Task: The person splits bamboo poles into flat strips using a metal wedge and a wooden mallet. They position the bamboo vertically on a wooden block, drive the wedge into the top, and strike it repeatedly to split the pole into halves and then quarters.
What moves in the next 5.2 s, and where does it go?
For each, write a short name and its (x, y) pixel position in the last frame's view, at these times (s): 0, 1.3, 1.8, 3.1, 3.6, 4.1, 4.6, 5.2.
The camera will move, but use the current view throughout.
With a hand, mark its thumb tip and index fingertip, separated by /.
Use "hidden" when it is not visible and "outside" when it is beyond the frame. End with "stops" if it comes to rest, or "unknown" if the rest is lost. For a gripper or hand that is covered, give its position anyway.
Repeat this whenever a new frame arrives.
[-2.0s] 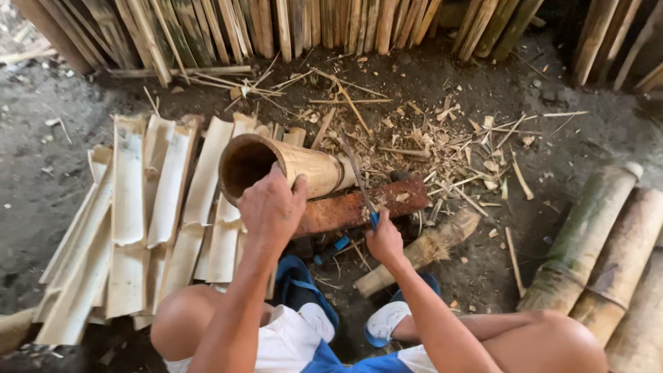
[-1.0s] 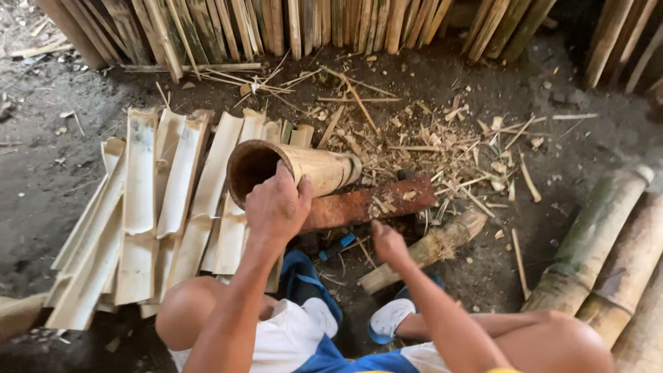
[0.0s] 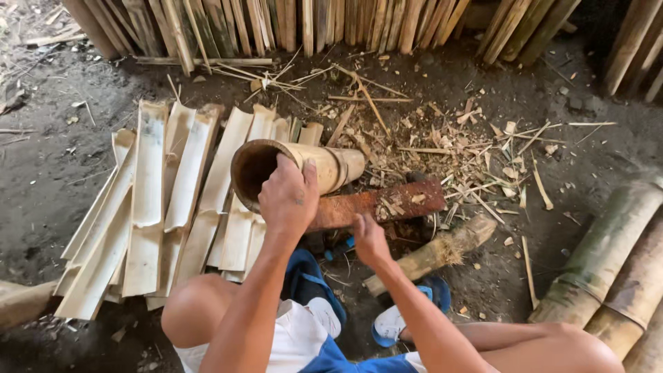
hollow bamboo tube: (306, 171) (325, 165) (317, 170) (309, 164) (304, 163) (320, 173) (318, 170) (306, 170)
blue-handled machete: (350, 197) (356, 191) (388, 196) (341, 187) (352, 194) (380, 200) (372, 194) (380, 195)
left hand: (311, 163)/(291, 169) (332, 184)/(313, 167) (318, 180)/(300, 166) (303, 152)/(283, 154) (290, 145)/(273, 151) (326, 195)/(304, 179) (317, 195)/(300, 185) (311, 182)/(293, 174)
right hand: (359, 219)/(359, 224) (372, 225)/(372, 218) (393, 209)/(394, 227) (354, 218)/(356, 221) (358, 214)/(354, 218) (379, 222)/(384, 232) (378, 208)/(377, 215) (387, 217)/(382, 236)

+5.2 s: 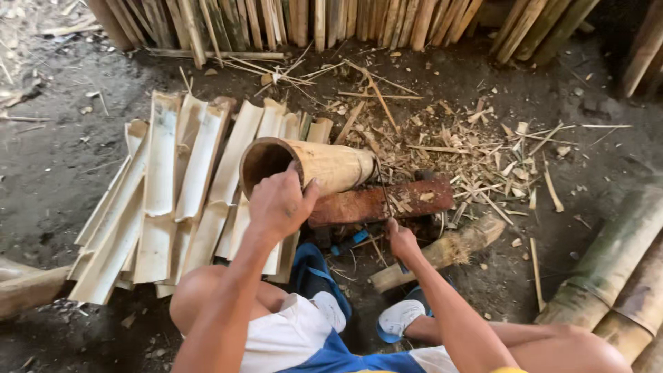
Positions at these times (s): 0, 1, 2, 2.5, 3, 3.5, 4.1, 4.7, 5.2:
hollow bamboo tube: (313, 169) (314, 163) (315, 162) (315, 159) (306, 155) (321, 153) (311, 158) (305, 159) (315, 165)
blue-handled machete: (385, 197) (370, 197) (376, 195) (367, 192) (360, 194) (340, 171) (380, 194) (370, 194) (362, 197)
left hand: (317, 181)/(299, 173) (317, 156)/(293, 157) (314, 178)/(299, 186) (315, 166)/(301, 168) (296, 153)/(287, 156) (327, 177)/(312, 164) (308, 180)/(294, 171) (304, 163)/(290, 172) (319, 177)/(305, 172)
right hand: (392, 219)/(387, 238) (373, 218)/(371, 233) (381, 213)/(379, 220) (375, 211)/(371, 219) (368, 213)/(367, 222) (363, 220)/(361, 225) (384, 211)/(384, 229) (379, 218)/(377, 238) (368, 216)/(364, 222)

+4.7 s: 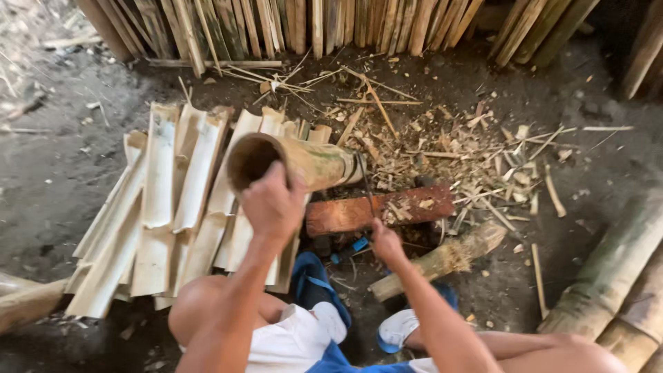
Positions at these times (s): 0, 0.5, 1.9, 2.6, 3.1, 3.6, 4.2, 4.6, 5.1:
hollow bamboo tube: (300, 165) (310, 169) (340, 127) (357, 132) (347, 125) (347, 114) stops
blue-handled machete: (369, 197) (360, 200) (392, 200) (397, 202) (388, 187) (386, 183) (373, 176) (375, 167) (376, 173)
frayed bamboo club mallet: (443, 259) (443, 259) (443, 259) (443, 259) (443, 259) (443, 259) (443, 259) (454, 246) (554, 107)
left hand: (299, 169)/(286, 178) (314, 183)/(300, 178) (363, 126)/(351, 108) (360, 110)/(347, 100) (358, 94)/(345, 95) (338, 169)/(352, 166) (372, 220)/(395, 234) (376, 211)/(397, 225) (376, 204)/(395, 223)
right hand: (378, 220)/(377, 240) (366, 218)/(363, 224) (396, 228)/(390, 238) (414, 255)/(397, 257) (402, 236)/(390, 240) (402, 224)/(411, 218) (436, 206)/(445, 210) (418, 245)/(446, 266) (495, 163)/(532, 119)

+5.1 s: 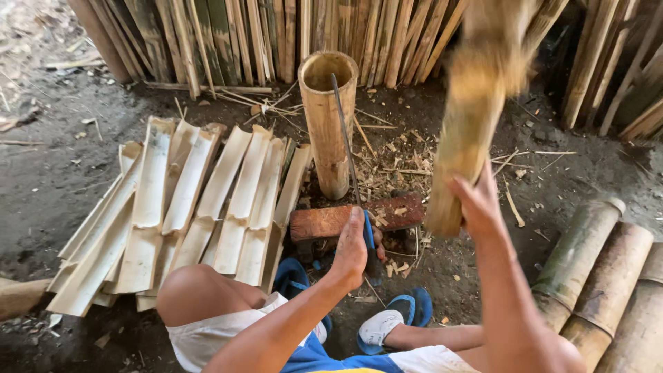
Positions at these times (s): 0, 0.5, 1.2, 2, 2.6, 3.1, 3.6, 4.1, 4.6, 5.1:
blue-handled machete: (354, 181) (354, 197) (305, 191) (309, 199) (318, 200) (317, 202) (317, 205) (320, 209) stops
frayed bamboo club mallet: (471, 114) (338, 108) (316, 118) (309, 142) (428, 65) (423, 68) (336, 129) (326, 154) (409, 93) (358, 111)
left hand: (354, 208)/(370, 226) (364, 223)/(370, 233) (304, 218)/(296, 210) (301, 229)/(292, 220) (315, 218)/(307, 205) (311, 226)/(304, 216) (310, 228)/(305, 220) (308, 231)/(303, 216) (311, 239)/(305, 233) (307, 244)/(302, 239)
right hand: (450, 175)/(477, 143) (398, 165)/(395, 97) (371, 182)/(377, 124) (362, 205)/(375, 157) (391, 168)/(417, 121) (425, 133)/(479, 83) (366, 194)/(396, 158) (357, 212)/(379, 174) (389, 181)/(422, 153) (371, 190)/(398, 156)

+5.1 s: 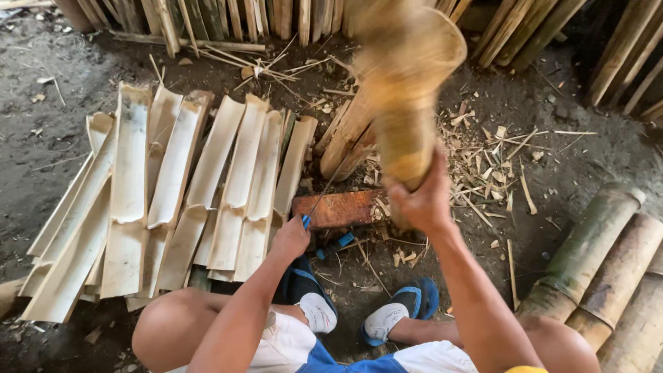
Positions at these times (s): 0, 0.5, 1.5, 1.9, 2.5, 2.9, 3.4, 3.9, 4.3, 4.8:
hollow bamboo tube: (368, 112) (368, 112) (395, 125) (409, 192) (428, 174) (396, 148) (361, 115) (355, 112) (356, 110) (351, 112)
blue-handled machete: (319, 198) (312, 207) (326, 201) (349, 208) (340, 207) (321, 196) (364, 183) (372, 189) (375, 187) (370, 197)
frayed bamboo club mallet: (404, 109) (349, 196) (395, 266) stops
left hand: (306, 230)/(300, 224) (298, 232)/(295, 226) (312, 213)/(319, 232) (342, 192)/(355, 203) (333, 209)/(345, 217) (339, 210)/(341, 218) (362, 261)/(366, 246) (371, 268)/(373, 251) (376, 266)/(381, 252) (376, 264)/(382, 257)
right hand: (388, 186)/(422, 146) (377, 252)/(395, 218) (398, 115)/(406, 115) (389, 219)/(398, 212) (409, 199)/(408, 203) (388, 178)/(399, 152) (396, 87)/(378, 79) (389, 87)/(377, 73) (389, 90)/(378, 74) (400, 191)/(390, 176)

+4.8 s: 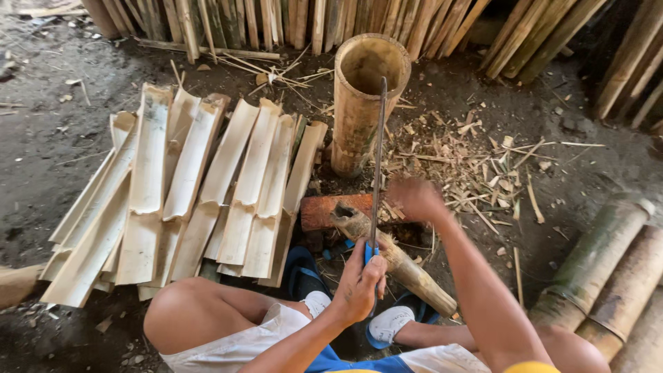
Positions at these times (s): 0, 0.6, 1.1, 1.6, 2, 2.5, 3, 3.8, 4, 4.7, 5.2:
blue-handled machete: (376, 192) (371, 189) (368, 190) (344, 210) (251, 152) (321, 179) (350, 163) stops
frayed bamboo club mallet: (398, 261) (472, 185) (605, 84) (373, 136) outside (407, 74) (454, 97) (454, 104) stops
left hand: (379, 255)/(386, 251) (375, 247)/(381, 241) (373, 247)/(383, 244) (346, 258)/(334, 260) (280, 185)/(274, 187) (328, 231)/(329, 224) (353, 225)/(353, 226) (354, 220)/(356, 223) stops
right hand: (408, 194)/(398, 180) (471, 240)/(497, 212) (470, 167)/(495, 101) (420, 166)/(436, 91) (358, 62)/outside (451, 170)/(477, 74) (485, 196)/(519, 108) (476, 202)/(514, 118) (475, 203)/(513, 120) (472, 205)/(513, 120) (471, 204)/(508, 121)

